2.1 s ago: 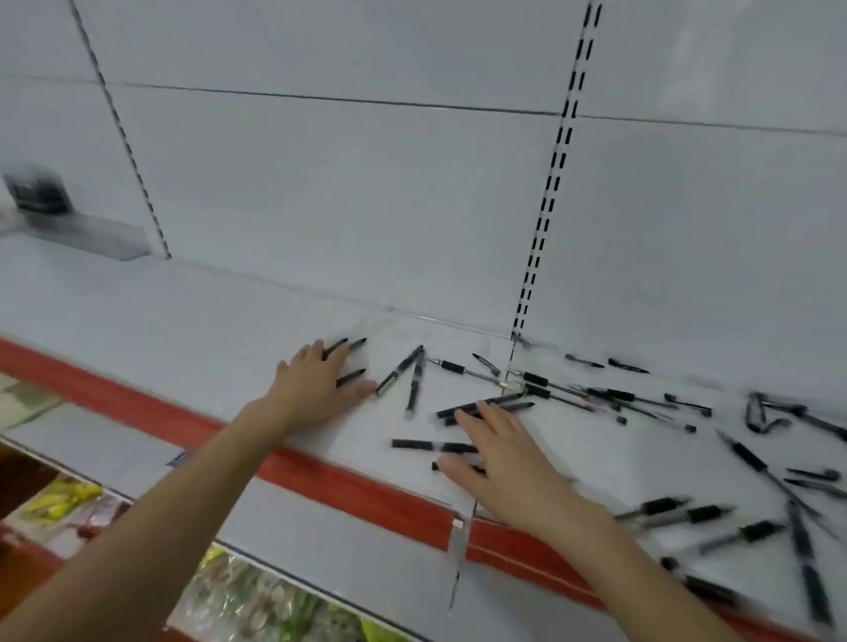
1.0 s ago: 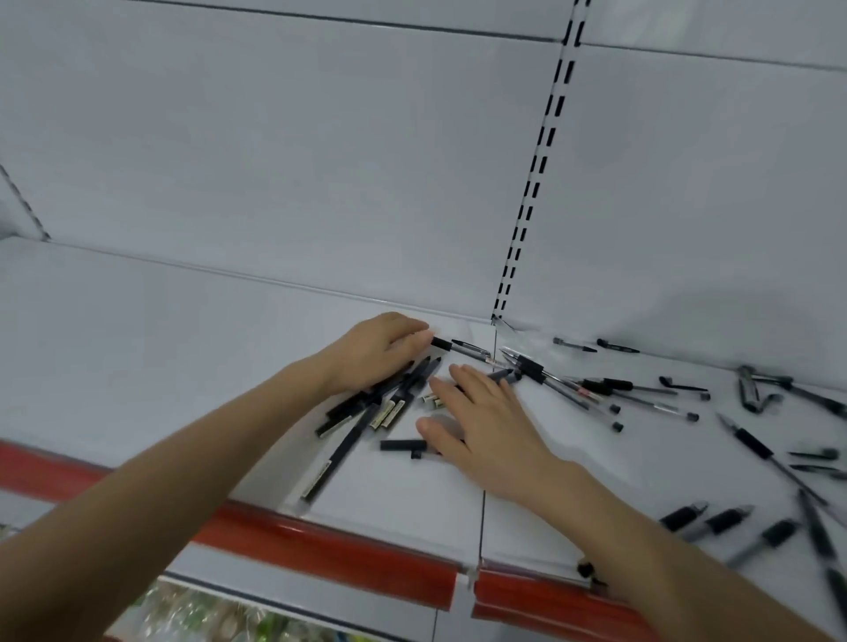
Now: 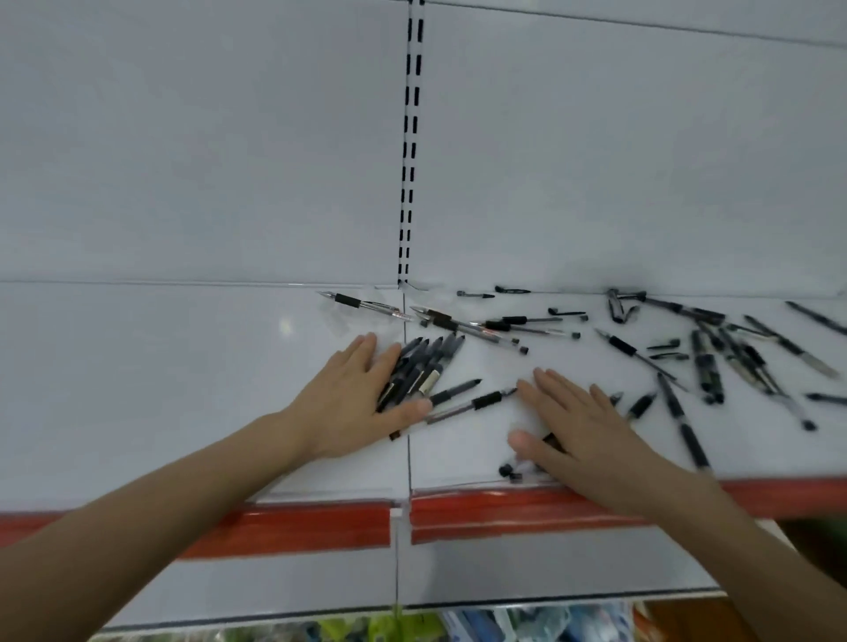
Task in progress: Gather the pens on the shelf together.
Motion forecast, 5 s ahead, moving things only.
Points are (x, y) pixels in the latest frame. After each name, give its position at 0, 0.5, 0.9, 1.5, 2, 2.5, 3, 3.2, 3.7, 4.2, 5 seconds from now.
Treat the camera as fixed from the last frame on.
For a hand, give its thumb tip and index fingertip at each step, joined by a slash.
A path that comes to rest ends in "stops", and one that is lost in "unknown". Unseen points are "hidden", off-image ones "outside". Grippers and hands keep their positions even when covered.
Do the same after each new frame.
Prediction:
bunch of black pens: (490, 371) (496, 385) (491, 387) (493, 382) (489, 384) (491, 384) (487, 379) (490, 380) (538, 381) (558, 378) (650, 347)
clear pen with black grip and red label: hidden (543, 451) (543, 451) (543, 451) (543, 451) (543, 451) (543, 451) (543, 451) (567, 456) (574, 441) (644, 469)
left hand: (432, 403)/(399, 338) (493, 414)/(452, 357) (398, 324)/(363, 305) (417, 296)/(390, 273) (454, 285)/(428, 305) (455, 297)/(431, 302) (453, 294)/(440, 290) (479, 298)/(471, 294) (552, 416)/(513, 328) (579, 435)/(538, 340) (667, 463)/(581, 357)
right hand: (516, 438)/(510, 371) (506, 401)/(506, 346) (509, 367)/(473, 327) (508, 368)/(475, 327) (503, 367)/(474, 325) (504, 368)/(475, 326) (516, 379)/(501, 334) (504, 375)/(503, 333) (599, 421)/(563, 360) (646, 389)/(673, 353) (705, 436)/(660, 367)

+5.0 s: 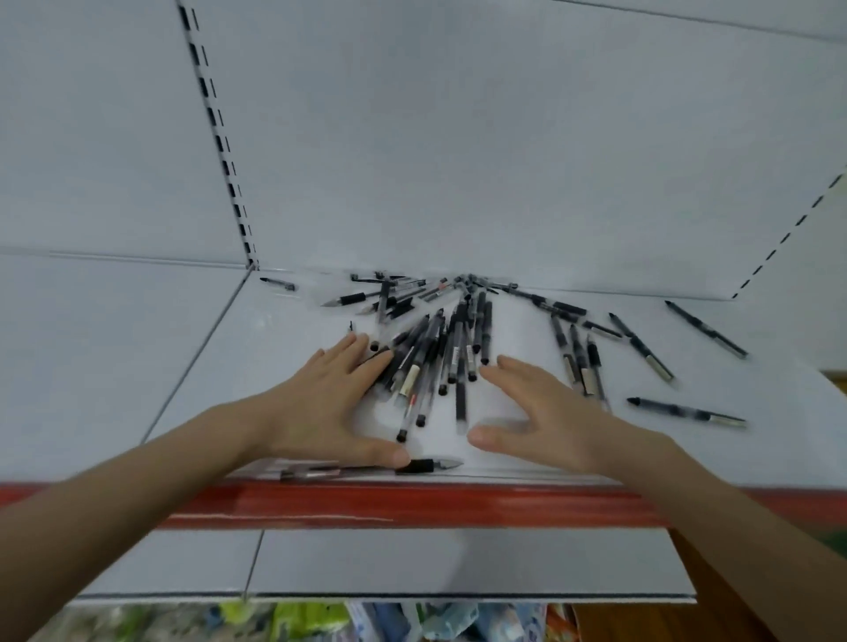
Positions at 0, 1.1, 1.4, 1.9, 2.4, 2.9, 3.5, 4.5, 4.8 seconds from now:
bunch of black pens: (443, 338) (436, 327) (436, 322) (435, 312) (434, 327) (443, 325) (467, 336) (495, 338) (512, 342)
clear pen with black grip and red label: (373, 469) (373, 469) (389, 440) (392, 437) (392, 437) (447, 384) (490, 371) hidden hidden
black gel pen: (686, 412) (686, 412) (686, 412) (686, 412) (686, 412) (686, 412) (686, 412) (686, 412) (661, 443)
black gel pen: (705, 328) (705, 328) (705, 328) (705, 328) (705, 328) (705, 328) (705, 328) (626, 314) hidden
left hand: (408, 461)/(393, 347) (370, 313)/(370, 298) (330, 302)/(309, 267) (360, 282)/(350, 279) (416, 290)/(399, 311) (410, 301)/(395, 277) (463, 329)/(434, 290) (526, 340)/(468, 322) (516, 337)/(462, 300)
right hand: (467, 434)/(471, 360) (396, 412)/(383, 347) (387, 414)/(372, 359) (407, 362)/(399, 325) (413, 353)/(419, 304) (477, 381)/(467, 376) (535, 327)/(556, 301) (640, 322)/(637, 331) (602, 339)/(595, 321)

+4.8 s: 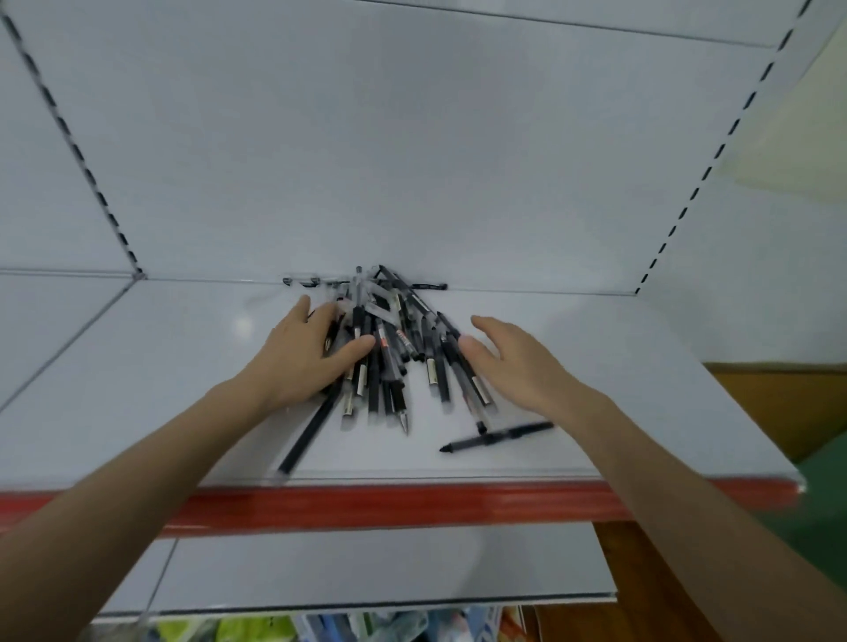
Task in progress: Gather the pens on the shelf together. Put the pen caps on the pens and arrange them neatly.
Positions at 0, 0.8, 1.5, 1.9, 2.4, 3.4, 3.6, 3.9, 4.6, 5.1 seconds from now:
bunch of black pens: (384, 342) (377, 338) (380, 342) (379, 338) (381, 341) (373, 336) (375, 335) (375, 337) (360, 323) (360, 323)
black gel pen: (496, 437) (518, 476) (495, 439) hidden hidden hidden hidden hidden hidden hidden
black gel pen: hidden hidden hidden hidden hidden hidden hidden hidden (376, 338) (402, 331)
black gel pen: (308, 434) (308, 434) (308, 434) (308, 434) (308, 434) (344, 438) (376, 427) (381, 427) (374, 424) (374, 424)
left hand: (373, 336)/(338, 301) (379, 353)/(350, 311) (359, 350)/(331, 315) (345, 324)/(308, 300) (314, 275)/(306, 273) (347, 374)/(304, 321) (380, 361)/(333, 317) (382, 360)/(335, 312) (299, 364)/(303, 350) (320, 398)/(329, 386)
right hand: (463, 335)/(471, 318) (465, 413)/(467, 414) (441, 427)/(457, 426) (449, 297)/(464, 304) (437, 276)/(447, 270) (457, 329)/(466, 316) (422, 327)/(421, 337) (416, 332)/(420, 333) (371, 345)/(392, 354) (412, 338)/(414, 339)

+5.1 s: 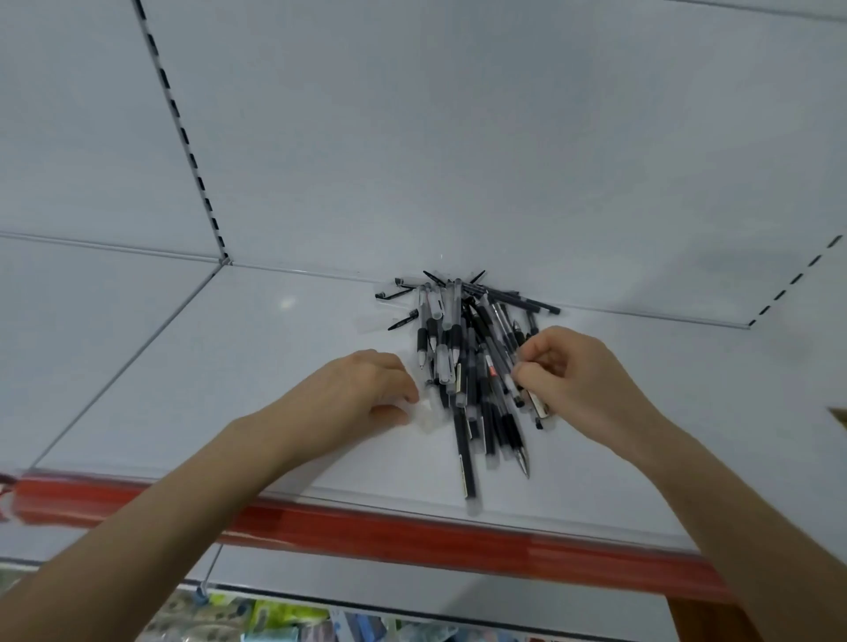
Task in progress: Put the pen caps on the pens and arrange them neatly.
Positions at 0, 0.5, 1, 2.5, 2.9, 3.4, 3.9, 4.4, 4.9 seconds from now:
black gel pen: (519, 364) (537, 324) (539, 333) hidden (248, 369) stops
black gel pen: (464, 453) (464, 453) (464, 453) (464, 453) (467, 453) (415, 414) (410, 385) (438, 376) (410, 362)
translucent pen cap: (421, 408) (419, 337) (430, 305) (285, 317) (311, 332) stops
translucent pen cap: hidden hidden hidden (373, 384) (546, 334) (551, 350) (511, 295) (510, 313) (470, 313)
left hand: (405, 415)/(414, 403) (420, 349)/(422, 334) (437, 337)/(445, 310) (290, 313)/(290, 302) (499, 425)/(445, 417) (415, 402)/(399, 417) (425, 389)/(436, 387) (438, 384)/(452, 391) (402, 366)/(414, 371)
right hand: (511, 363)/(515, 365) (527, 332)/(541, 360) (557, 381)/(529, 359) (367, 380)/(374, 372) (531, 335)/(539, 323) (550, 332)/(551, 327) (529, 281)/(515, 268) (517, 311)/(509, 296) (480, 310)/(473, 301)

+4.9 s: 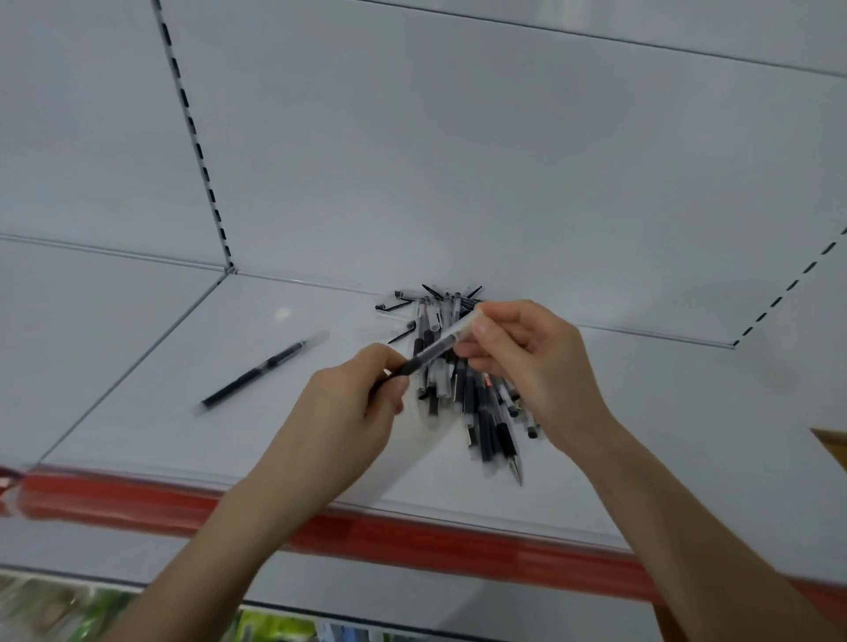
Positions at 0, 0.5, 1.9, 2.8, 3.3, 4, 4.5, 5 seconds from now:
black gel pen: (410, 367) (259, 379) (276, 388) stops
black gel pen: hidden hidden (466, 390) (440, 377) (401, 336) (439, 346) (443, 354) (447, 358)
translucent pen cap: (466, 324) (316, 345) (329, 348) stops
translucent pen cap: hidden (420, 426) (547, 399) (537, 382) (492, 342) (530, 323) (500, 333) (530, 299)
left hand: (401, 374)/(412, 378) (253, 379)/(249, 376) (503, 426)/(462, 396) (423, 393)/(410, 402) (356, 357)/(370, 350) (385, 363)/(404, 360) (413, 386)/(426, 380) (410, 390)/(422, 388)
right hand: (475, 322)/(469, 314) (393, 398)/(414, 401) (548, 377)/(543, 379) (534, 376)/(532, 370) (496, 340)/(490, 335) (530, 325)/(520, 312) (495, 342)/(488, 317) (538, 291)/(534, 272)

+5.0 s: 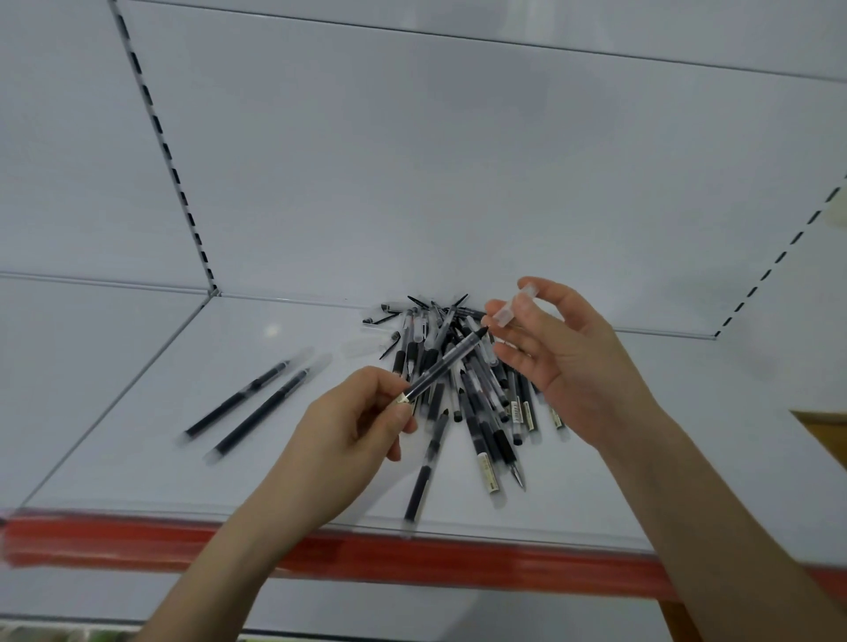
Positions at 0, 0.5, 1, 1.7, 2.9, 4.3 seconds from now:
black gel pen: (437, 369) (433, 369) (411, 380) (282, 399) (234, 424) (234, 424)
black gel pen: (426, 469) (426, 469) (426, 469) (425, 462) (449, 411) (302, 450)
translucent pen cap: (515, 306) (484, 327) (453, 346) (323, 357) hidden hidden
translucent pen cap: hidden hidden hidden (377, 415) (386, 339) (333, 372)
left hand: (402, 403)/(414, 401) (409, 400)/(420, 398) (401, 392)/(410, 405) (282, 388)/(268, 391) (371, 321)/(386, 313) (338, 367)/(341, 337)
right hand: (522, 298)/(517, 279) (490, 314)/(487, 309) (462, 327)/(458, 328) (422, 439)/(454, 458) (444, 420)/(448, 430) (456, 433)/(478, 426)

